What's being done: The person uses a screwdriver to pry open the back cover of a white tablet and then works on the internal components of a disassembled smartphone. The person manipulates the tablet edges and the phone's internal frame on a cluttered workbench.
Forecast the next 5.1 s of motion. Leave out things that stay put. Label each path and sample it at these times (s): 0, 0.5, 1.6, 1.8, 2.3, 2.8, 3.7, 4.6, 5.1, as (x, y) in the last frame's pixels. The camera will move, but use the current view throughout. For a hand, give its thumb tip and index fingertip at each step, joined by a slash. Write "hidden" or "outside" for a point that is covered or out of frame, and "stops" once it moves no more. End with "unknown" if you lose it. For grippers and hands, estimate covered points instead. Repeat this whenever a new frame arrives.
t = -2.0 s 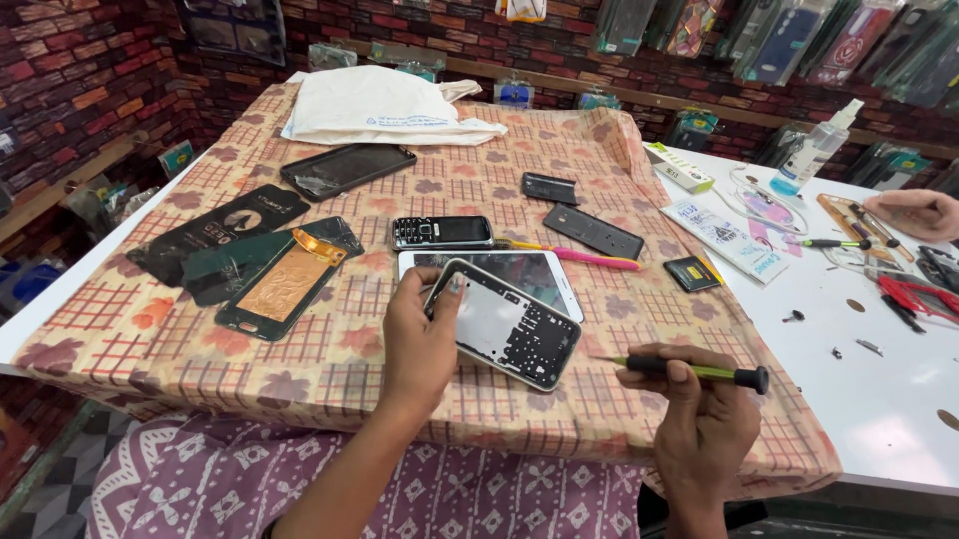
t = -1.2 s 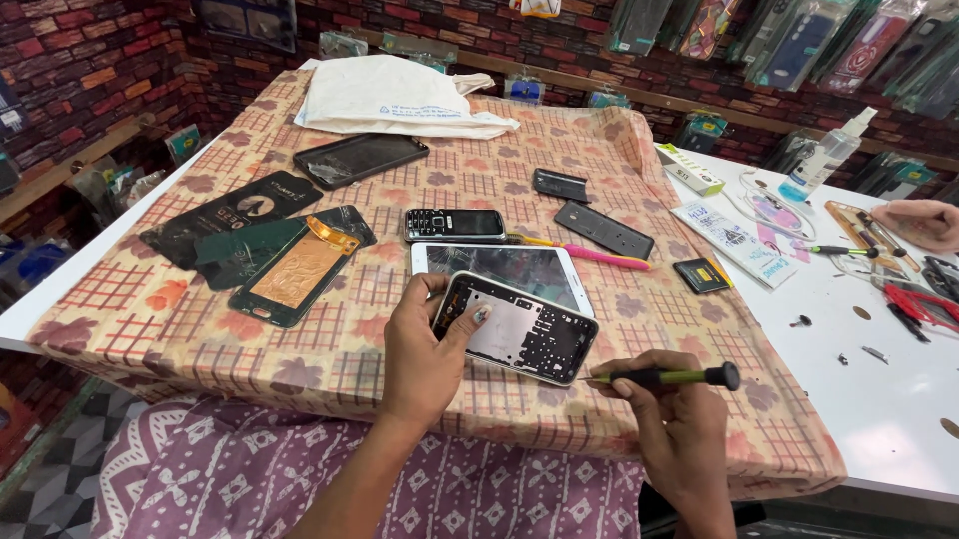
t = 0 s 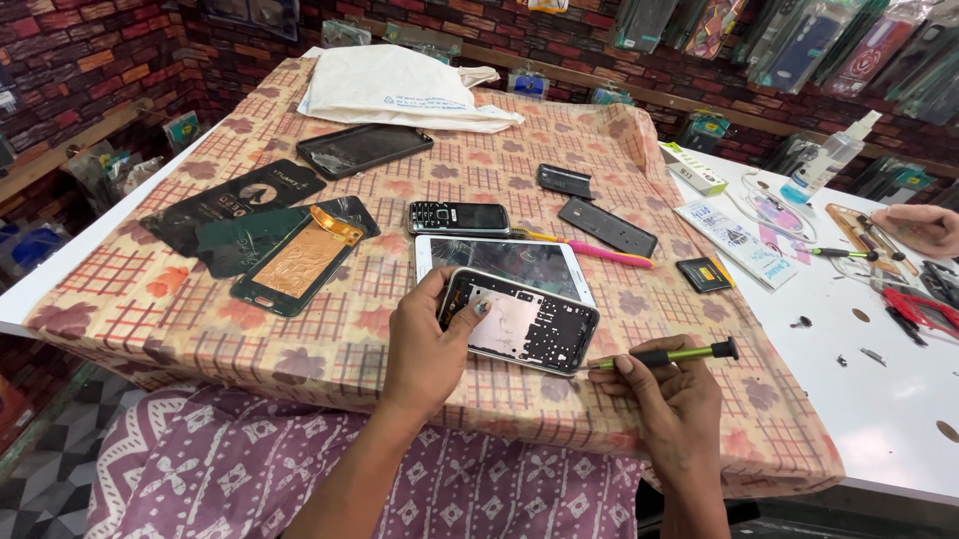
disassembled smartphone frame: (517, 322) (516, 323) (532, 331) (532, 330) (528, 324) (527, 323) (513, 298) (519, 313) (506, 307)
black and green screwdriver: (656, 358) (656, 366) (622, 419) (611, 419) (565, 429) (578, 417) (541, 400) (557, 390) (551, 386)
left hand: (486, 298)/(484, 285) (485, 298)/(478, 285) (493, 306)/(489, 291) (493, 306)/(491, 291) (491, 304)/(488, 292) (487, 297)/(486, 295) (466, 284)/(487, 295) (457, 283)/(480, 281) (432, 284)/(486, 289)
right hand: (626, 358)/(629, 354) (623, 366)/(632, 354) (581, 403)/(591, 385) (573, 403)/(580, 384) (546, 405)/(548, 388) (551, 404)/(561, 391) (546, 425)/(535, 389) (549, 395)/(553, 365) (536, 386)/(545, 357)

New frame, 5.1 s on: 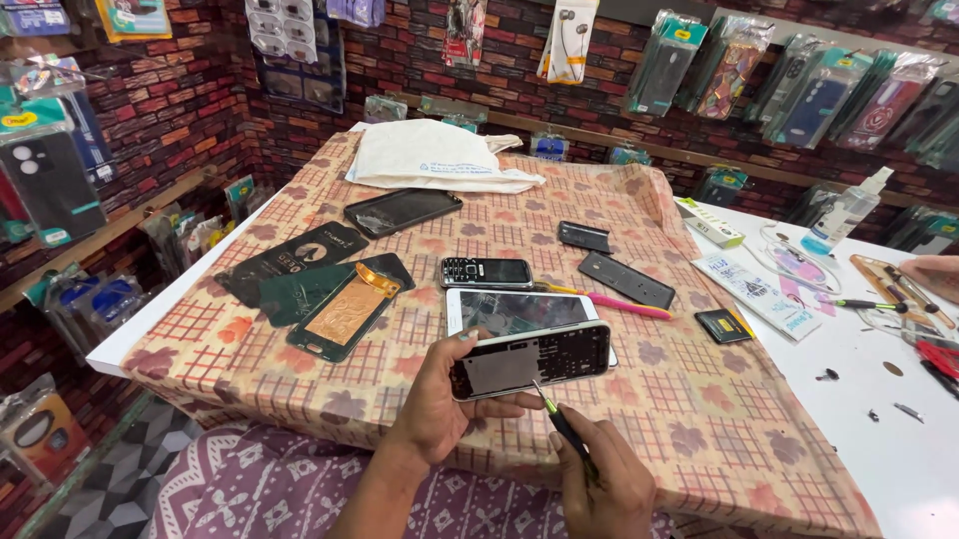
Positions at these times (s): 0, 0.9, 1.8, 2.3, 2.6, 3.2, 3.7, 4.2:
disassembled smartphone frame: (529, 361) (553, 374) (570, 374) (581, 360) (578, 364) (572, 376) (569, 385) (569, 390)
black and green screwdriver: (572, 437) (613, 427) (625, 424) (633, 425) (634, 424) (637, 435) (639, 442) (645, 449)
left hand: (461, 339)/(510, 344) (506, 360)/(541, 373) (548, 325)/(599, 352) (571, 326)/(611, 353) (564, 325)/(611, 353) (549, 333)/(588, 347) (553, 339)/(600, 372) (560, 348)/(603, 396)
right hand: (558, 437)/(566, 409) (614, 428)/(599, 401) (631, 437)/(619, 401) (630, 430)/(627, 405) (620, 429)/(627, 402) (626, 440)/(621, 412) (631, 449)/(621, 421) (634, 456)/(622, 429)

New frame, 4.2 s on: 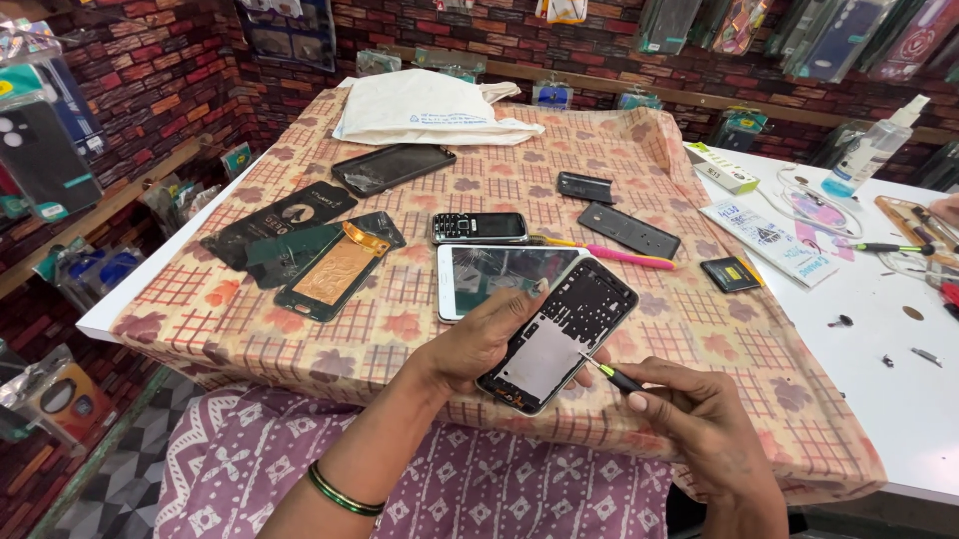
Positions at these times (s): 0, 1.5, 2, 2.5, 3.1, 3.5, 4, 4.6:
disassembled smartphone frame: (557, 334) (507, 286) (517, 293) (521, 297) (523, 295) (489, 283) (490, 283) (484, 277)
black and green screwdriver: (641, 392) (575, 403) (549, 398) (547, 396) (547, 397) (544, 411) (536, 414) (507, 425)
left hand: (546, 290)/(593, 339) (473, 249)/(526, 255) (490, 258)/(537, 267) (491, 258)/(544, 269) (492, 259)/(549, 273) (445, 253)/(503, 249) (455, 254)/(511, 258) (454, 257)/(510, 253)
right hand: (630, 400)/(618, 373) (580, 416)/(566, 374) (547, 406)/(540, 371) (542, 404)/(538, 375) (541, 403)/(530, 375) (546, 426)/(540, 387) (536, 423)/(529, 388) (506, 416)/(486, 390)

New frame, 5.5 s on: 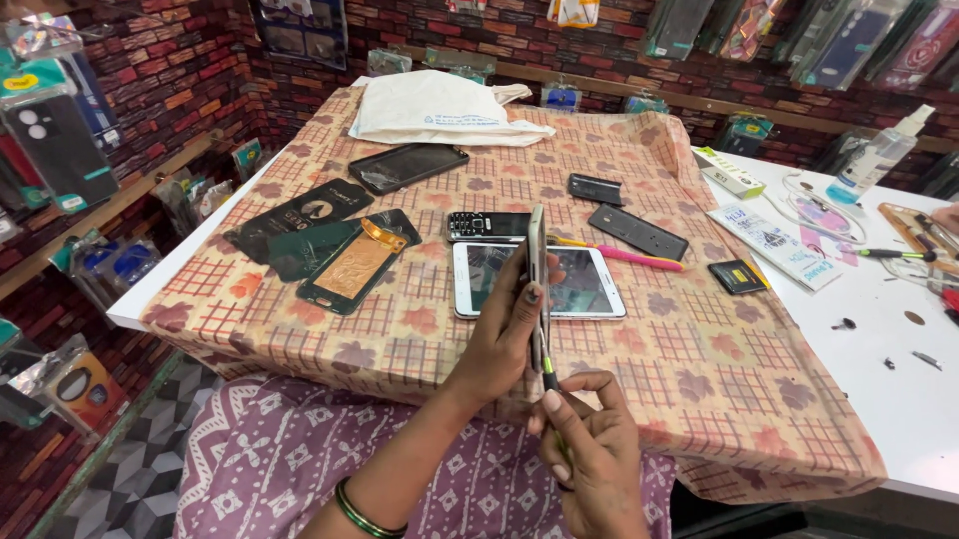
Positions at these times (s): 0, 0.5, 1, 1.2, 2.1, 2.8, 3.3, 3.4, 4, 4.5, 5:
disassembled smartphone frame: (538, 292) (545, 290) (556, 296) (552, 295) (522, 300) (489, 298) (489, 298) (494, 298) (506, 306) (494, 298) (487, 294)
black and green screwdriver: (554, 398) (554, 398) (550, 396) (552, 396) (661, 424) (572, 423) (558, 417) (557, 414) (549, 418) (530, 411) (507, 411)
left hand: (538, 289)/(549, 248) (548, 301)/(546, 246) (563, 309)/(545, 245) (559, 308)/(546, 246) (489, 284)/(522, 260) (444, 274)/(498, 254) (448, 275)/(498, 252) (453, 274)/(507, 253) (468, 274)/(530, 261) (453, 274)/(512, 258) (445, 274)/(506, 254)
right hand: (554, 395)/(565, 385) (562, 390)/(557, 377) (547, 398)/(558, 382) (552, 397)/(557, 383) (643, 429)/(643, 391) (565, 434)/(560, 404) (553, 424)/(553, 396) (555, 423)/(554, 390) (548, 427)/(545, 394) (526, 420)/(529, 383) (507, 423)/(512, 389)

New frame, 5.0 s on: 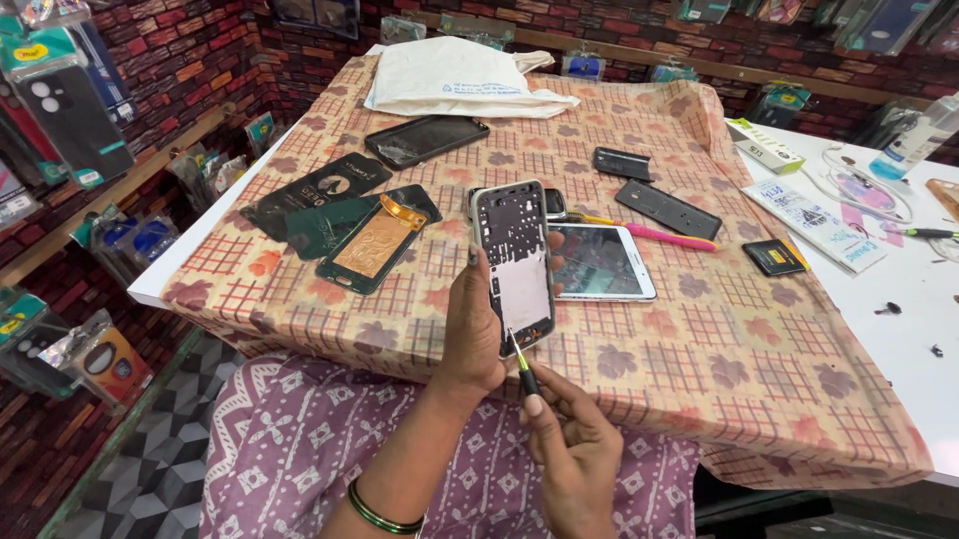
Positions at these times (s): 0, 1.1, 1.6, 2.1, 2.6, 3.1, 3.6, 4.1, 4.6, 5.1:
disassembled smartphone frame: (515, 269) (500, 269) (547, 288) (560, 297) (563, 305) (562, 305) (568, 311) (541, 288) (557, 295) (568, 302)
black and green screwdriver: (532, 391) (632, 389) (640, 357) (640, 356) (645, 343) (644, 344) (649, 346) (684, 365) (677, 335) (667, 339)
left hand: (472, 248)/(535, 228) (445, 240)/(513, 218) (505, 246)/(575, 240) (527, 256)/(591, 261) (538, 257)/(595, 268) (538, 258)/(595, 273) (550, 266)/(605, 292) (509, 239)/(571, 250) (524, 251)/(594, 255) (541, 264)/(602, 264)
right hand: (532, 403)/(537, 368) (619, 401)/(633, 374) (644, 372)/(653, 348) (642, 366)/(648, 338) (658, 358)/(649, 324) (661, 359)/(644, 322) (662, 360)/(644, 329) (693, 389)/(686, 340) (676, 354)/(693, 327) (669, 358)/(687, 324)

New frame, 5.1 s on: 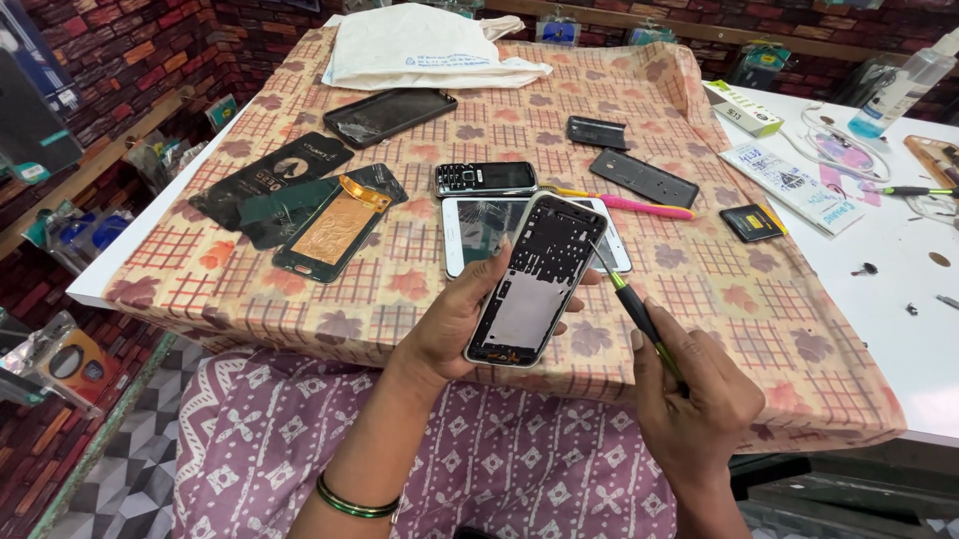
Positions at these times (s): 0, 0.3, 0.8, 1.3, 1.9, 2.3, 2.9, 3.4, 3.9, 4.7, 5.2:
disassembled smartphone frame: (535, 280) (535, 278) (530, 278) (563, 337) (593, 321) (524, 292) (529, 309) (530, 313) stops
black and green screwdriver: (638, 314) (638, 318) (647, 305) (756, 328) (746, 331) (713, 319) (665, 365) (661, 375) (650, 330) (664, 374) (649, 392)
left hand: (504, 241)/(570, 238) (506, 240)/(572, 242) (496, 237)/(568, 238) (565, 296)/(605, 338) (571, 379)/(578, 263) (507, 343)/(520, 251) (504, 353)/(513, 270) (505, 361)/(515, 278) (505, 364)/(517, 281) (502, 358)/(516, 275) (504, 350)/(520, 269)
right hand: (641, 333)/(658, 298) (641, 334)/(656, 304) (648, 321)/(663, 297) (701, 334)/(697, 347) (660, 315)/(685, 362) (723, 336)/(719, 354) (674, 377)/(671, 348) (672, 392)/(667, 363) (662, 336)/(651, 329) (684, 390)/(672, 360) (682, 415)/(657, 385)

